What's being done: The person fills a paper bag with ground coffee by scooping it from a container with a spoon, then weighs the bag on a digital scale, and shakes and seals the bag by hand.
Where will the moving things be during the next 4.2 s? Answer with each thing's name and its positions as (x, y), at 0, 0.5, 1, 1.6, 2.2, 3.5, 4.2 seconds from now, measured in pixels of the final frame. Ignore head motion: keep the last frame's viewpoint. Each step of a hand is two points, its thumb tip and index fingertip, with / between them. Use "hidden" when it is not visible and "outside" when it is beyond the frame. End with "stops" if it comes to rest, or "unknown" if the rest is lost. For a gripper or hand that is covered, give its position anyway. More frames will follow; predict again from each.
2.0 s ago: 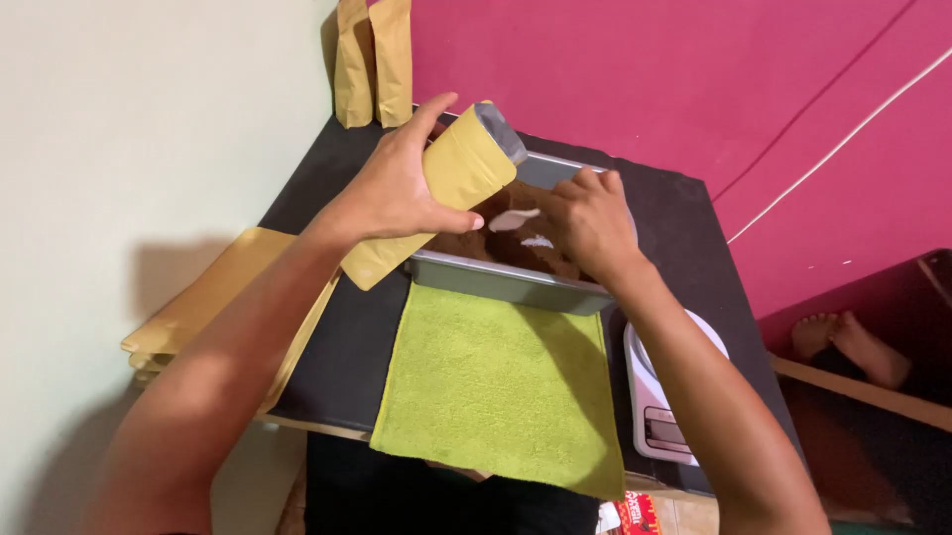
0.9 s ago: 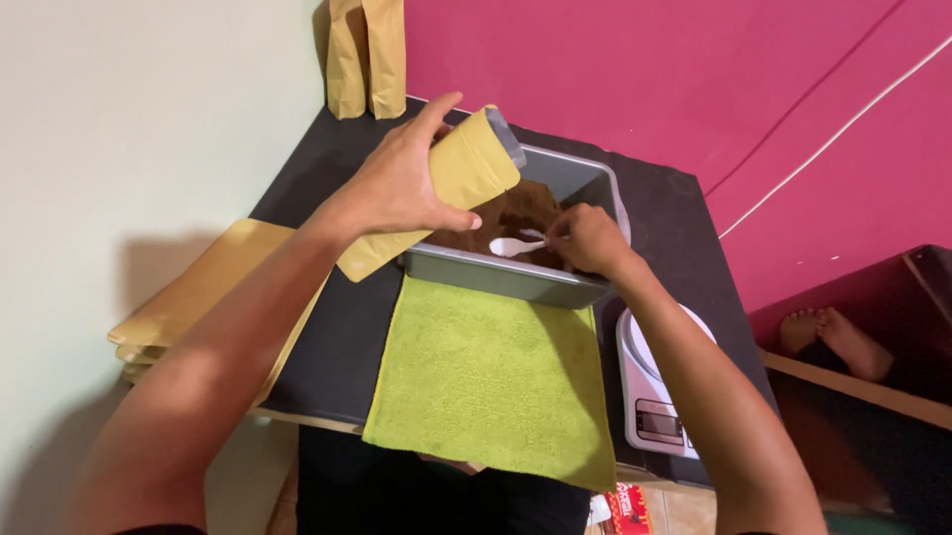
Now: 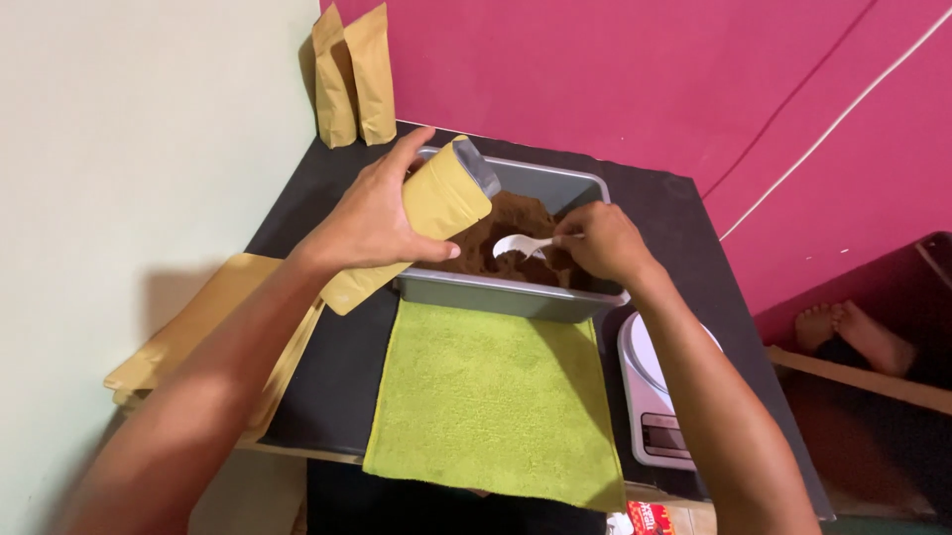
open yellow-brown paper pouch with foil lining: (422, 215) (422, 219) (422, 221) (422, 220) (434, 219) (433, 204) (372, 210)
white plastic spoon: (533, 244) (543, 246) (544, 237) (532, 244) (552, 225) (511, 172) (519, 237)
left hand: (453, 257)/(433, 130) (451, 257)/(431, 131) (453, 258)/(431, 134) (451, 262)/(438, 139) (455, 262)/(450, 147) (462, 240)/(435, 115) (419, 231)/(348, 108)
right hand: (563, 243)/(559, 240) (561, 248)/(560, 250) (570, 232)/(571, 230) (539, 248)/(541, 245) (573, 227)/(569, 205) (533, 171)/(524, 172) (554, 240)/(550, 231)

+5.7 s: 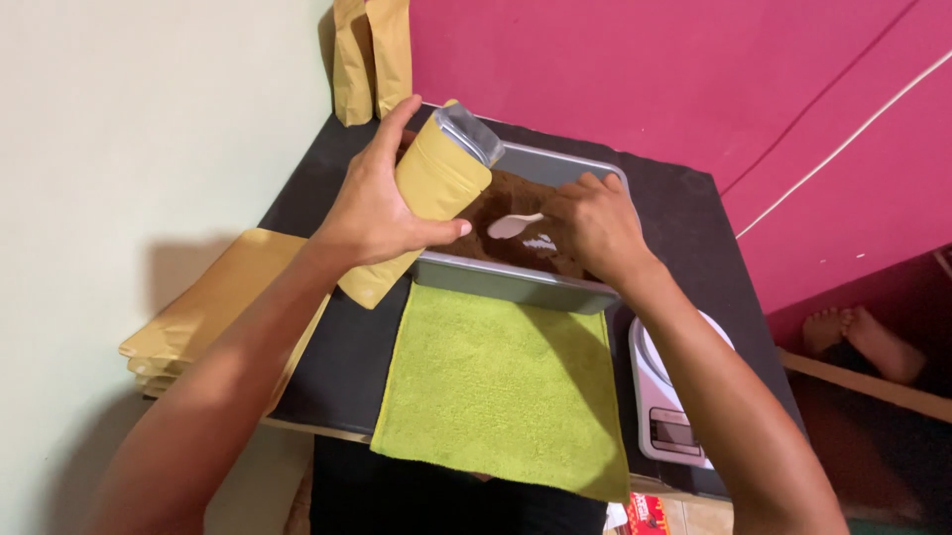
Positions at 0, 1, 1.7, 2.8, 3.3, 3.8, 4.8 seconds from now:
open yellow-brown paper pouch with foil lining: (422, 196) (425, 206) (424, 206) (442, 198) (462, 197) (456, 185) (400, 184)
white plastic spoon: (522, 221) (539, 247) (533, 246) (569, 217) (574, 173) (534, 155) (534, 247)
left hand: (457, 230)/(417, 98) (459, 236)/(420, 107) (466, 244)/(418, 110) (462, 239)/(461, 125) (473, 241)/(482, 133) (479, 228)/(467, 99) (439, 211)/(388, 85)
right hand: (555, 221)/(549, 214) (572, 243)/(568, 243) (557, 243)/(555, 242) (593, 219)/(588, 204) (601, 179)/(600, 165) (539, 156)/(527, 106) (563, 239)/(561, 243)

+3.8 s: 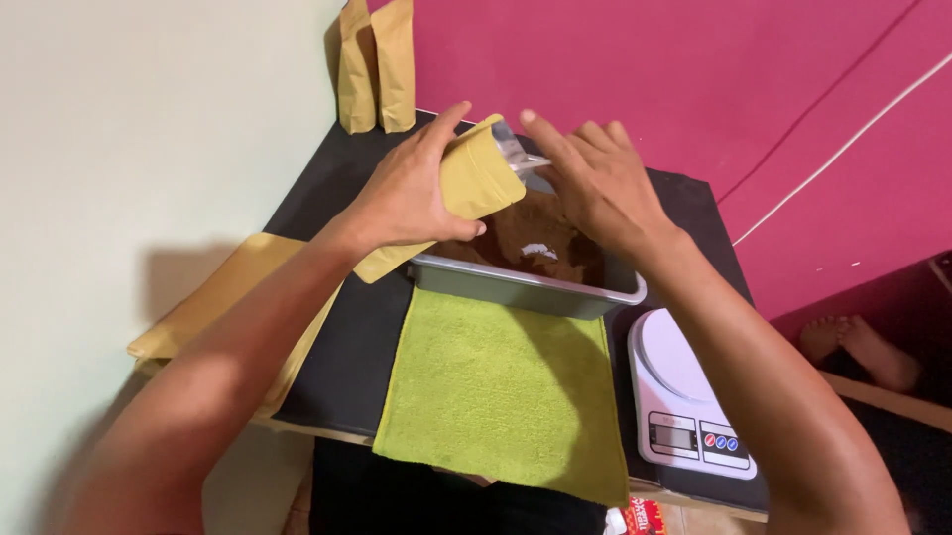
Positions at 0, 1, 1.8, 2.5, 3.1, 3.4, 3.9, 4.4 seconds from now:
open yellow-brown paper pouch with foil lining: (454, 190) (398, 189) (398, 216) (399, 217) (403, 216) (404, 220) (411, 217) (429, 198)
white plastic spoon: (531, 162) (531, 252) (546, 234) (537, 241) (538, 239) (525, 254) (538, 249) (567, 224)
left hand: (477, 233)/(465, 106) (436, 216)/(388, 92) (436, 248)/(393, 119) (438, 248)/(393, 119) (439, 249)/(399, 121) (441, 251)/(399, 122) (445, 249)/(410, 122) (446, 241)/(439, 120)
right hand: (536, 162)/(524, 113) (560, 244)/(558, 248) (582, 223)/(577, 227) (562, 241)/(562, 242) (553, 239)/(552, 234) (554, 250)/(549, 249) (542, 254)/(546, 254) (589, 223)/(585, 214)

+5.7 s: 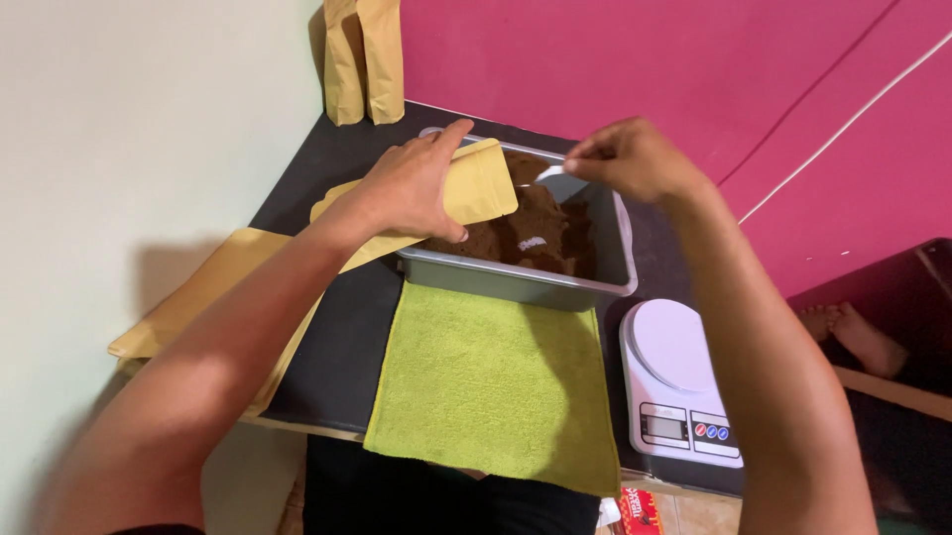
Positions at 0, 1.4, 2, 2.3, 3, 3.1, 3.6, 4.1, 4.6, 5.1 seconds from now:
open yellow-brown paper pouch with foil lining: (449, 190) (397, 251) (420, 289) (415, 281) (438, 264) (439, 264) (454, 251) (448, 253) (421, 276) (447, 308)
white plastic spoon: (552, 171) (552, 206) (534, 229) (533, 233) (567, 203) (569, 203) (565, 176) (521, 188) (561, 243) (560, 248)
left hand: (457, 238)/(467, 128) (439, 290)/(378, 152) (453, 347)/(414, 192) (448, 331)/(407, 184) (473, 292)/(419, 174) (475, 291)/(423, 174) (481, 277)/(432, 171) (479, 281)/(417, 168) (466, 312)/(396, 178) (482, 360)/(438, 211)
right hand: (575, 174)/(572, 162) (597, 209)/(588, 201) (559, 226)/(560, 226) (556, 229)/(554, 226) (605, 209)/(603, 197) (607, 209)/(606, 198) (612, 185)/(611, 172) (572, 196)/(566, 181) (595, 233)/(590, 232) (616, 221)/(620, 222)

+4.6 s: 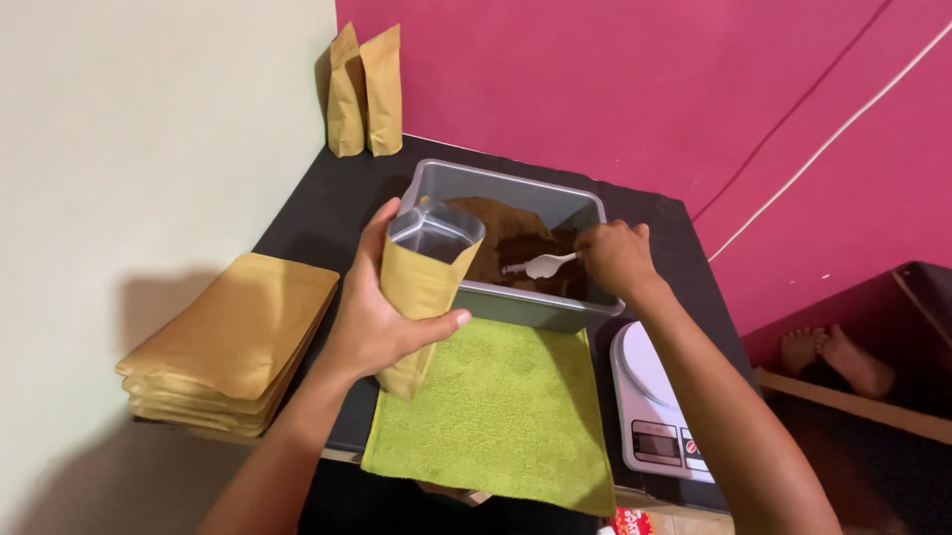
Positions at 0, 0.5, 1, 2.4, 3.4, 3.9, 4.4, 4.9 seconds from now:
open yellow-brown paper pouch with foil lining: (421, 293) (445, 322) (447, 313) (346, 331) (344, 331) (351, 330) stops
white digital kitchen scale: (666, 400) (666, 400) (666, 400) (666, 400) (667, 382) (584, 413) (511, 393) (507, 402)
left hand: (464, 326)/(398, 204) (480, 371)/(436, 233) (493, 342)/(420, 231) (395, 361)/(304, 289) (399, 362)/(297, 281) (410, 354)/(293, 281) stops
right hand: (584, 254)/(580, 253) (604, 242)/(607, 243) (689, 281)/(694, 274) (731, 396)/(739, 374) (727, 399)/(714, 376) (648, 422)/(631, 393) (572, 409)/(567, 383) (594, 413)/(582, 384)

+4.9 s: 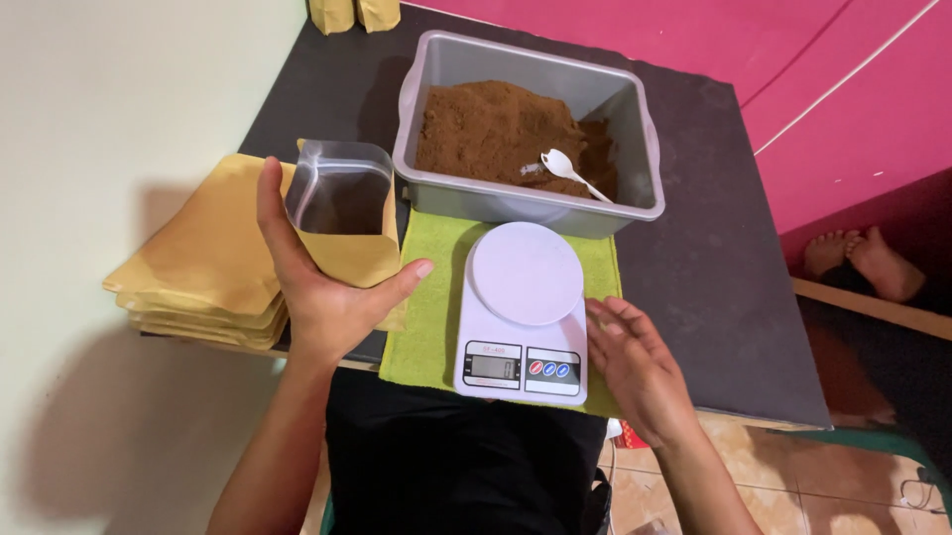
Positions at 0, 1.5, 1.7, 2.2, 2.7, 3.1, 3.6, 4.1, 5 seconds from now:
open yellow-brown paper pouch with foil lining: (351, 232) (494, 204) (555, 195) (573, 212) stops
left hand: (422, 263)/(273, 173) (425, 222)/(429, 217) (489, 209)/(490, 202) (509, 223)/(512, 215) (394, 253)/(399, 243) (391, 260)/(396, 255) (390, 259)/(395, 255) (378, 265)/(379, 261) (378, 265)/(384, 258)
right hand: (614, 334)/(602, 304) (540, 236)/(541, 229) (588, 236)/(589, 232) (598, 253)/(601, 244) (688, 289)/(690, 285) (707, 297)/(705, 297) (723, 276)/(719, 277) (591, 150)/(579, 167) (583, 160)/(576, 159)

